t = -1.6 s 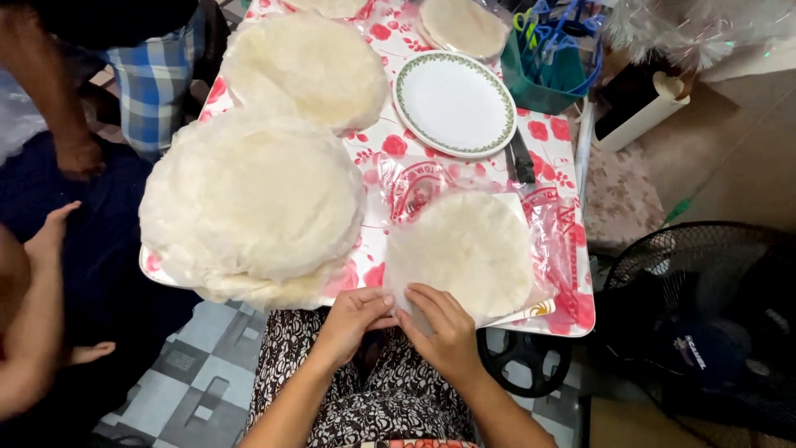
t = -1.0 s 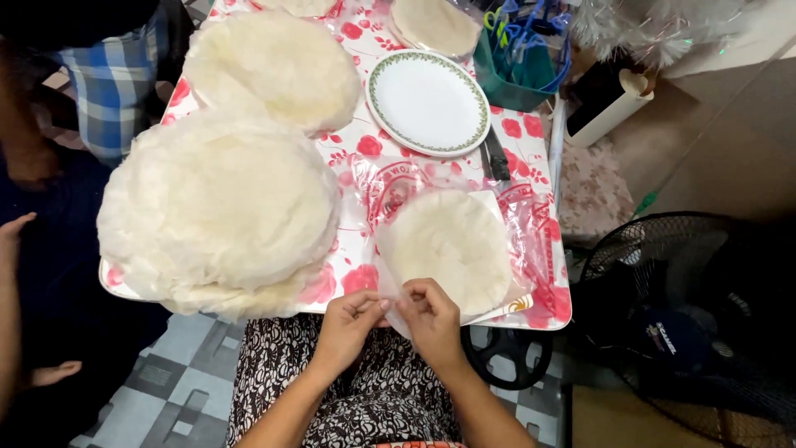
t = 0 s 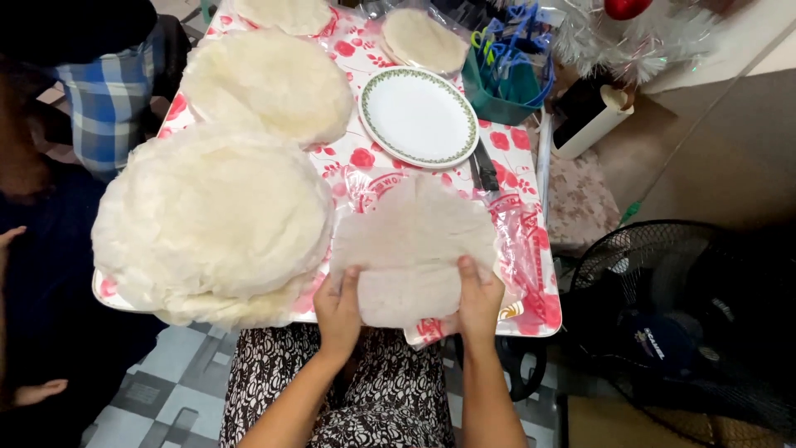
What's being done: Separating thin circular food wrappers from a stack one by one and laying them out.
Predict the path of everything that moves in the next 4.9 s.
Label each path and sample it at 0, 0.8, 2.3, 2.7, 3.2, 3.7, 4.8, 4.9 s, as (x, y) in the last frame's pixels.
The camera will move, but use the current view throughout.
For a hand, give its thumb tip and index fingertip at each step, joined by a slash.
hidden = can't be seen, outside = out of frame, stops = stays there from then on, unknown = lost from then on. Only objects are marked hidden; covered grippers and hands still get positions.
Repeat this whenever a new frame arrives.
thin round wrapper: (429, 243) (506, 283) (231, 213) hidden hidden hidden hidden hidden
thin round wrapper: (388, 271) (373, 283) (325, 316) (262, 223) (223, 215) stops
left hand: (356, 265)/(370, 284) (333, 268)/(341, 278) (308, 296)/(330, 281) (197, 189)/(214, 171) (129, 274)/(176, 254) (366, 291)/(366, 265) (387, 284)/(384, 260) (392, 287)/(388, 264)
right hand: (463, 256)/(454, 263) (541, 261)/(540, 267) (346, 241)/(320, 238) (319, 160)/(313, 151) (359, 243)/(346, 230) (402, 297)/(405, 285) (427, 269)/(426, 269) (425, 270)/(423, 272)

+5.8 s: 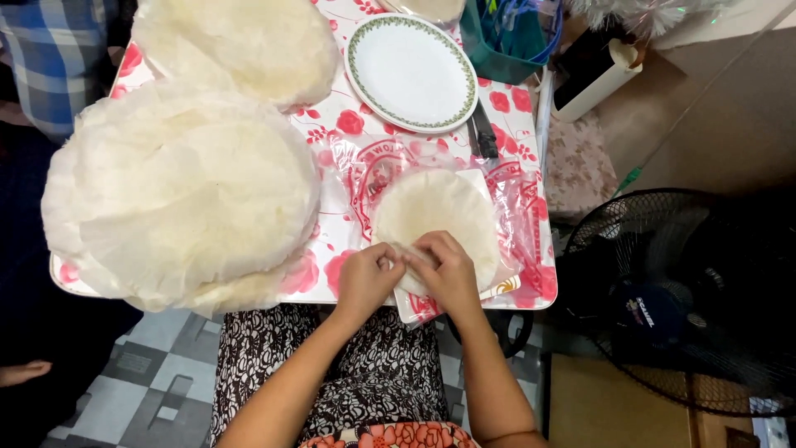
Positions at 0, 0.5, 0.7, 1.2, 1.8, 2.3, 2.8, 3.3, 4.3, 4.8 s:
thin round wrapper: (437, 228) (437, 228) (438, 228) (446, 228) (472, 221) (533, 203) (431, 229) stops
left hand: (401, 265)/(396, 266) (402, 252)/(387, 253) (413, 264)/(415, 252) (415, 259)/(408, 255) (425, 261)/(402, 216) (453, 266)/(437, 221) (361, 222)/(389, 217) (385, 273)/(388, 260) (391, 265)/(385, 250) (394, 267)/(389, 248)
right hand: (406, 256)/(416, 249) (408, 249)/(413, 248) (419, 241)/(420, 248) (439, 234)/(441, 233) (494, 206)/(494, 216) (574, 189)/(573, 186) (465, 269)/(439, 267) (393, 288)/(395, 267) (409, 258)/(410, 254) (411, 247)/(424, 225)

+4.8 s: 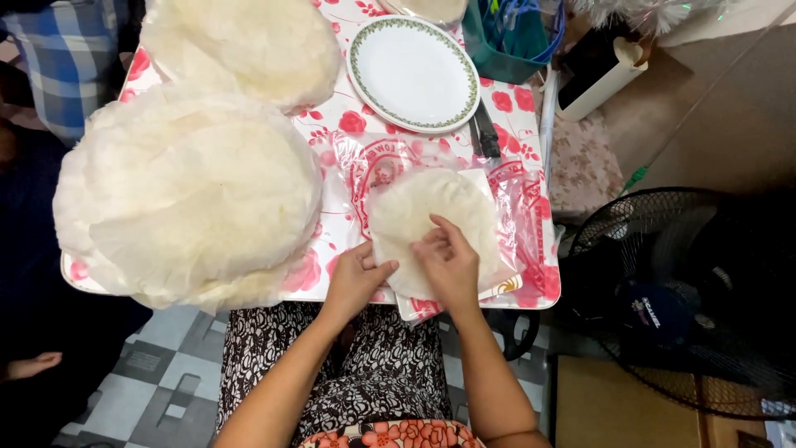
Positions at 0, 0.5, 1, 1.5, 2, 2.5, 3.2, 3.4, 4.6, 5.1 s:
thin round wrapper: (434, 229) (438, 227) (452, 239) (576, 214) (316, 89) (208, 187) stops
thin round wrapper: hidden hidden hidden (426, 244) (426, 244) (426, 244) (440, 230) (438, 228) (435, 234) (538, 212)
left hand: (399, 265)/(394, 246) (402, 256)/(392, 248) (374, 233)/(377, 245) (378, 233)/(380, 241) (379, 235)/(381, 237) (369, 236)/(376, 236) (374, 252)/(381, 244) (378, 256)/(381, 244) (374, 223)/(371, 217) (370, 230)/(376, 225)
right hand: (416, 245)/(429, 223) (425, 231)/(426, 232) (498, 204)/(493, 209) (627, 172)/(623, 176) outside/(359, 8) (349, 120)/(351, 88) (383, 272)/(391, 254) (383, 268)/(390, 255) (489, 216)/(486, 214) (601, 174)/(600, 175)

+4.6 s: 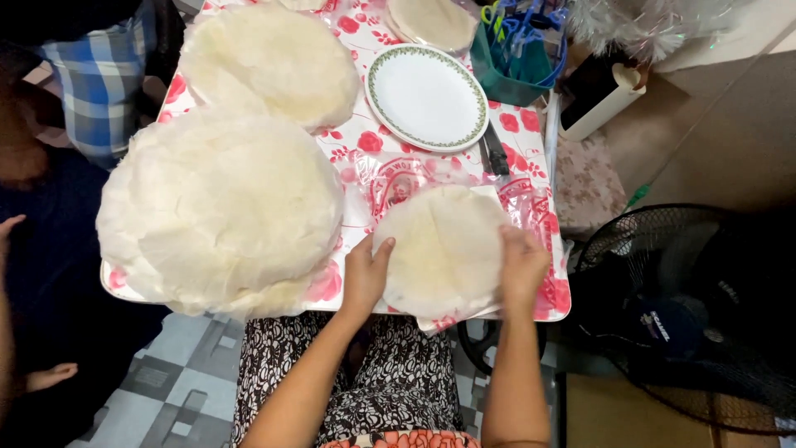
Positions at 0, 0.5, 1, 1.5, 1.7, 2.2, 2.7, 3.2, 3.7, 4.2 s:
thin round wrapper: (450, 249) (549, 227) (470, 164) (232, 174) (235, 201) stops
left hand: (394, 237)/(390, 232) (390, 245)/(395, 239) (395, 247)/(397, 239) (392, 247)/(392, 252) (385, 244)/(391, 243) (380, 251)/(391, 250) (386, 260)/(395, 255) (397, 272)/(398, 256) (390, 273)/(395, 268) (389, 276)/(397, 269)
right hand: (502, 232)/(499, 229) (608, 191)/(607, 193) (487, 103)/(485, 107) (271, 96)/(269, 88) (342, 164)/(342, 131) (433, 267)/(433, 256) (381, 301)/(391, 283) (423, 272)/(414, 273) (392, 295)/(404, 271) (390, 296)/(404, 271)

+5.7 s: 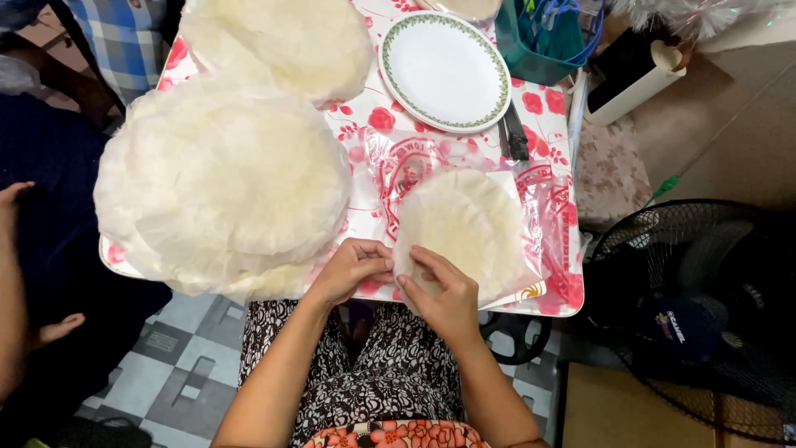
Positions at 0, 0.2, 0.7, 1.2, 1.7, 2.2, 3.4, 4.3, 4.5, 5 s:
left hand: (399, 264)/(400, 264) (397, 265)/(397, 265) (391, 252)/(390, 260) (403, 254)/(400, 260) (406, 259)/(397, 272) (406, 255)/(403, 265) (409, 239)/(417, 249) (372, 232)/(381, 236) (372, 229)/(380, 234) (396, 216)/(404, 210)
right hand: (399, 278)/(412, 254) (395, 281)/(409, 256) (459, 252)/(456, 250) (424, 258)/(427, 262) (420, 252)/(416, 261) (448, 243)/(439, 256) (462, 235)/(451, 242) (506, 225)/(495, 229) (515, 224)/(504, 227) (502, 219)/(494, 221)

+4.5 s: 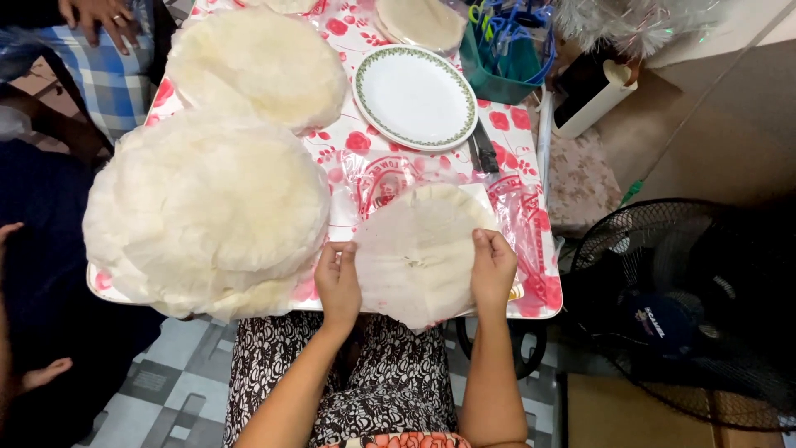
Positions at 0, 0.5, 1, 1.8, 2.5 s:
thin round wrapper: (427, 255) (427, 261) (440, 245) (431, 260) (435, 253)
left hand: (347, 245)/(355, 249) (367, 230)/(377, 226) (414, 232)/(410, 226) (394, 221)/(394, 232) (362, 220)/(365, 231)
right hand: (481, 232)/(471, 236) (466, 227)/(458, 229) (483, 219)/(467, 221) (462, 221)/(450, 229) (502, 219)/(490, 226)

